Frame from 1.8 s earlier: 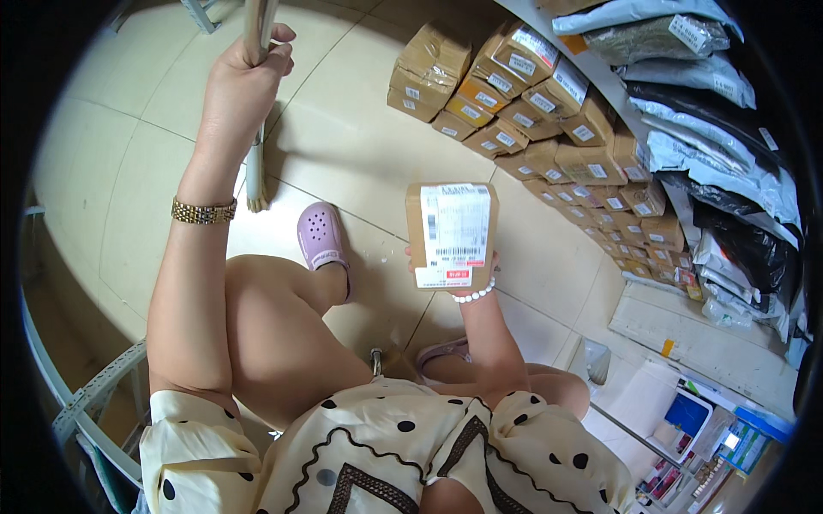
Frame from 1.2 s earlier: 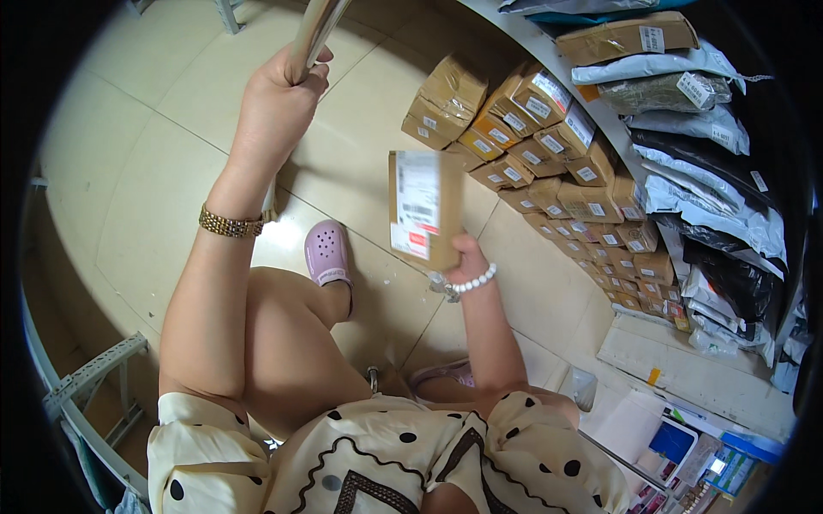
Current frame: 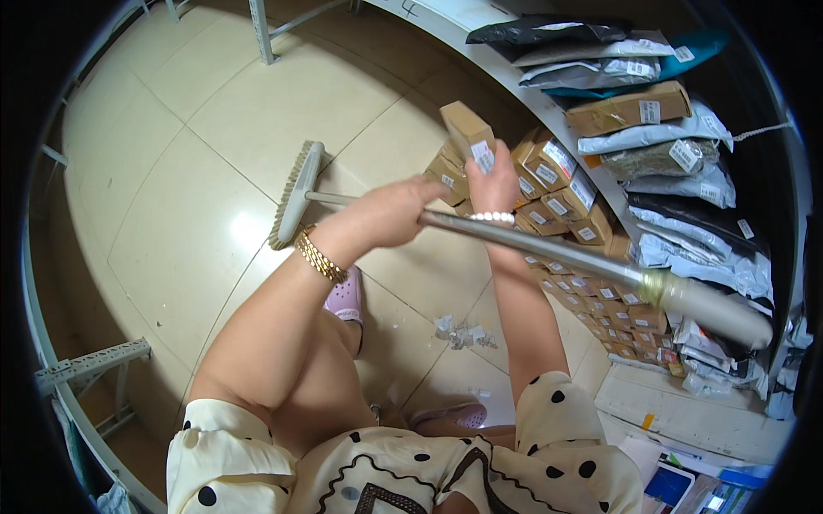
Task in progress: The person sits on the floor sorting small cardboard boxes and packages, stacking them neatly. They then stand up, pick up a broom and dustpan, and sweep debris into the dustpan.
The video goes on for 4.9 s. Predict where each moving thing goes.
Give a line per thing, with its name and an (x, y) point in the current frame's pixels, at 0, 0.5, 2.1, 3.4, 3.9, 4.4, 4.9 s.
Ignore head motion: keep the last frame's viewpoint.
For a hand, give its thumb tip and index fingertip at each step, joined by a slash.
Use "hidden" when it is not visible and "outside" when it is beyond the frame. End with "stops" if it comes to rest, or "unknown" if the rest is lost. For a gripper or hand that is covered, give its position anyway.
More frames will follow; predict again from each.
grey broom with metal handle: (431, 218) (424, 242) (531, 411) (430, 325) (140, 338) (326, 324) (198, 297)
left hand: (418, 216)/(443, 191) (408, 237)/(440, 220) (566, 456)/(566, 450) (525, 391)/(532, 387) (155, 305)/(153, 298) (387, 312)/(387, 305) (235, 265)/(237, 258)
right hand: (474, 161)/(491, 146) (466, 158)/(472, 153) outside outside (178, 378)/(174, 360) (652, 486)/(658, 467) (465, 417)/(481, 387)

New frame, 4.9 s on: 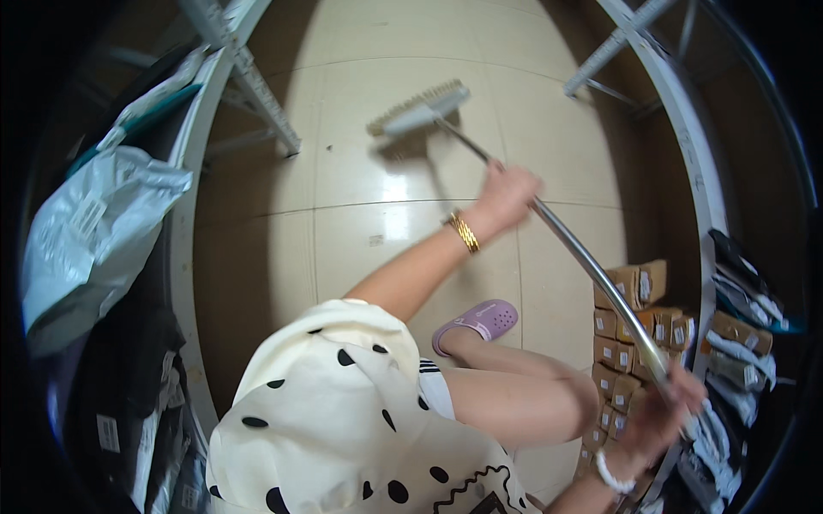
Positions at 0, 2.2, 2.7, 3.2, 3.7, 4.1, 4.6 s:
grey broom with metal handle: (521, 193) outside (560, 502) outside outside outside outside
left hand: (519, 202)/(527, 201) outside/(535, 508) (528, 504)/(533, 503) (534, 491)/(538, 491) outside outside (653, 513)/outside

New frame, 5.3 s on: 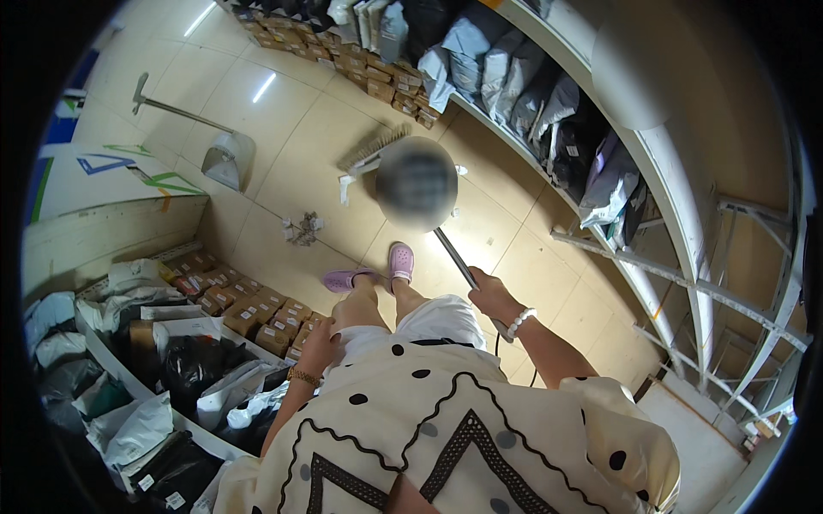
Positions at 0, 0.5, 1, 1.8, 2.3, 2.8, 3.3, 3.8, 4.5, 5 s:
grey broom with metal handle: (437, 234) (495, 237) (446, 236) (333, 146) (270, 109) (422, 212) (534, 288) (451, 227) (457, 243) (330, 211)
grey long-handled dustpan: (229, 158) (229, 158) (229, 158) (226, 161) (229, 158) (221, 159) (268, 188) (272, 231) (279, 258) (278, 256)
black round rolling stool: (417, 184) (417, 184) (419, 179) (339, 131) (256, 95) (188, 50) stops
small plain brown cardboard box: hidden hidden hidden hidden (236, 74) (238, 100) stops
left hand: (338, 336)/(334, 321) (315, 290)/(303, 275) (136, 103)/(117, 106) (147, 104)/(145, 106) (131, 173)/(127, 168) (141, 204)/(145, 205) (148, 256)/(150, 257) (168, 318)/(161, 307) (176, 336)/(182, 336) (188, 347)/(193, 343)
right hand: (474, 292)/(469, 272) (538, 350)/(528, 337) (463, 300)/(453, 290) (339, 204)/(337, 200) (281, 149)/(279, 150) (434, 301)/(432, 297) (519, 298)/(520, 304) (419, 248)/(420, 249) (461, 281)/(466, 284) (367, 241)/(372, 238)

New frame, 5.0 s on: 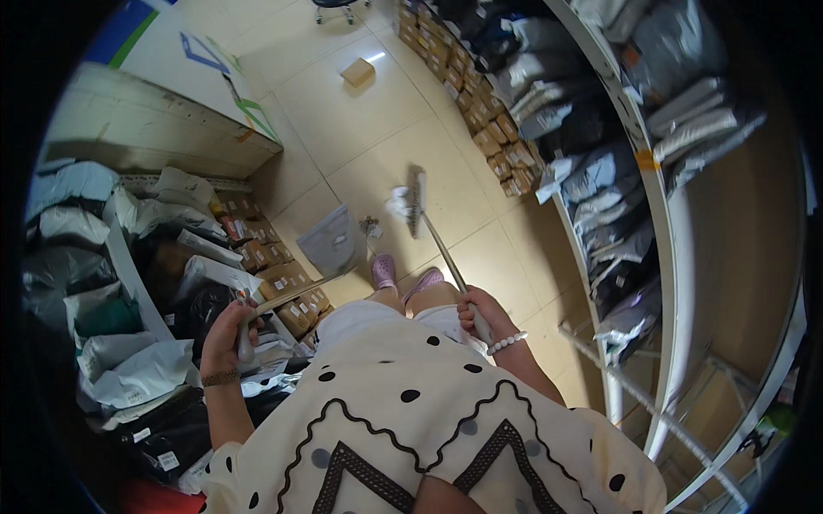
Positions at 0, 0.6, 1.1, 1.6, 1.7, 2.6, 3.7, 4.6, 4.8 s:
grey broom with metal handle: (444, 254) (437, 113) (388, 98) (370, 174) (360, 175) (346, 236) (418, 191) (402, 217) (403, 203)
grey long-handled dustpan: (331, 243) (319, 243) (375, 283) (390, 286) (388, 286) (382, 291) (374, 283) (378, 295) (376, 294)
pile of paper scraps and dust: (370, 229) (370, 229) (370, 229) (370, 229) (370, 229) (370, 229) (356, 243) (357, 297) (357, 271)
left hand: (247, 308)/(252, 305) (332, 370)/(332, 361) (415, 383)/(414, 376) (428, 370)/(424, 367) (428, 371)/(426, 368) (434, 365)/(429, 362) (401, 357)/(399, 353) (401, 355)/(400, 347) (398, 352)/(398, 345)
right hand: (464, 296)/(468, 295) (452, 142)/(454, 140) (419, 114)/(416, 113) (422, 176)/(413, 167) (413, 174)/(399, 161) (402, 225)/(388, 218) (488, 175)/(466, 166) (444, 207)/(449, 205) (449, 204)/(443, 198)

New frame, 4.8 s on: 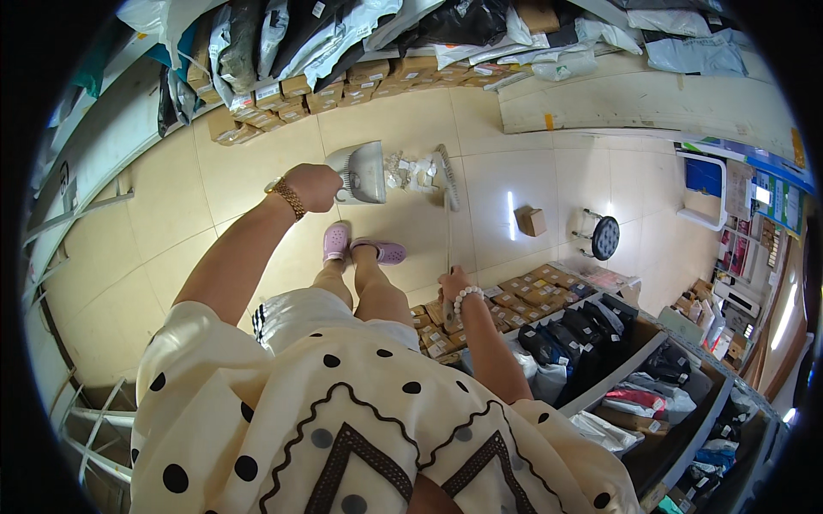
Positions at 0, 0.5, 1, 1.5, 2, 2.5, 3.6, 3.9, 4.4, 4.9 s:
grey broom with metal handle: (449, 238) (437, 243) (414, 248) (430, 237) (418, 263) (395, 285) (389, 237) (401, 242) (425, 232) (347, 223)
grey long-handled dustpan: (356, 173) (356, 173) (338, 176) (334, 175) (336, 176) (319, 188) (310, 185) (319, 183) (286, 181) (249, 194)
pile of paper scraps and dust: (410, 172) (369, 174) (339, 180) (336, 176) (337, 177) (316, 187) (309, 187) (316, 185) (281, 186) (241, 197)
left hand: (319, 195)/(323, 195) (320, 197)/(322, 196) (299, 206)/(300, 206) (287, 211)/(290, 210) (275, 222)/(280, 219) (233, 236)/(237, 233) (245, 245)/(248, 242) (255, 243)/(259, 238) (221, 289)/(224, 290) (205, 326)/(205, 320)
right hand: (438, 281)/(442, 275) (462, 302)/(458, 292) (417, 294)/(420, 287) (433, 292)/(439, 280) (432, 346)/(431, 335) (388, 299)/(391, 307) (428, 303)/(427, 283) (403, 290)/(408, 270) (455, 313)/(452, 291) (379, 253)/(377, 250)

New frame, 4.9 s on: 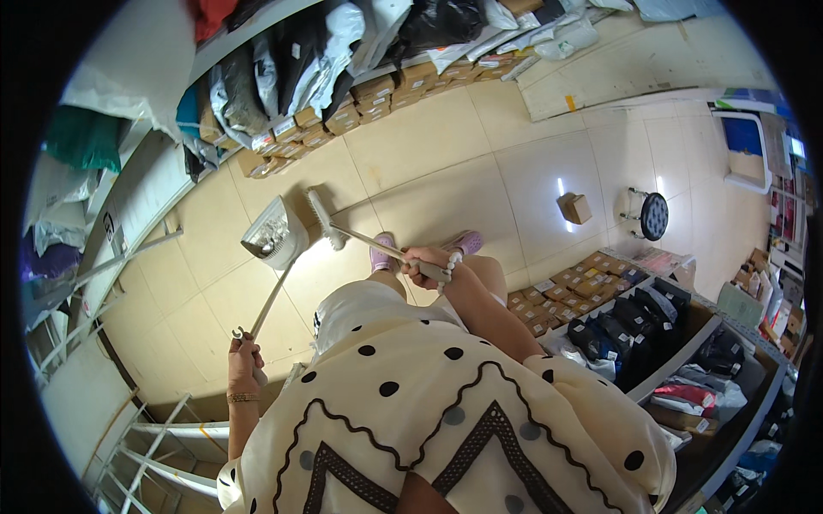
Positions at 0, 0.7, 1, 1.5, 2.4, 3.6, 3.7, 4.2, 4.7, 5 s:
grey broom with metal handle: (370, 243) (604, 193) (631, 181) (619, 165) (675, 158) (572, 128) (583, 138) (570, 144) (640, 171) (655, 173)
grey long-handled dustpan: (275, 234) (512, 150) (567, 140) (548, 127) (587, 140) (487, 187) (491, 189) (511, 166) (560, 141) (595, 143)
pile of paper scraps and dust: (270, 238) (509, 152) (564, 140) (546, 126) (586, 140) (484, 191) (489, 192) (509, 168) (558, 141) (594, 145)
left hand: (253, 351)/(253, 346) (438, 209)/(438, 207) (497, 172)/(499, 171) (498, 169)/(495, 168) (560, 189)/(557, 188) (469, 288)/(468, 284) (470, 285)/(468, 281) (484, 261)/(482, 257) (532, 207)/(526, 203) (568, 180)/(561, 177)
right hand: (405, 266)/(403, 263) (626, 216)/(627, 224) (642, 210)/(640, 210) (641, 190)/(640, 195) (672, 184)/(670, 183) (579, 154)/(588, 161) (592, 161)/(601, 169) (583, 183)/(585, 185) (656, 204)/(656, 207) (670, 211)/(665, 206)

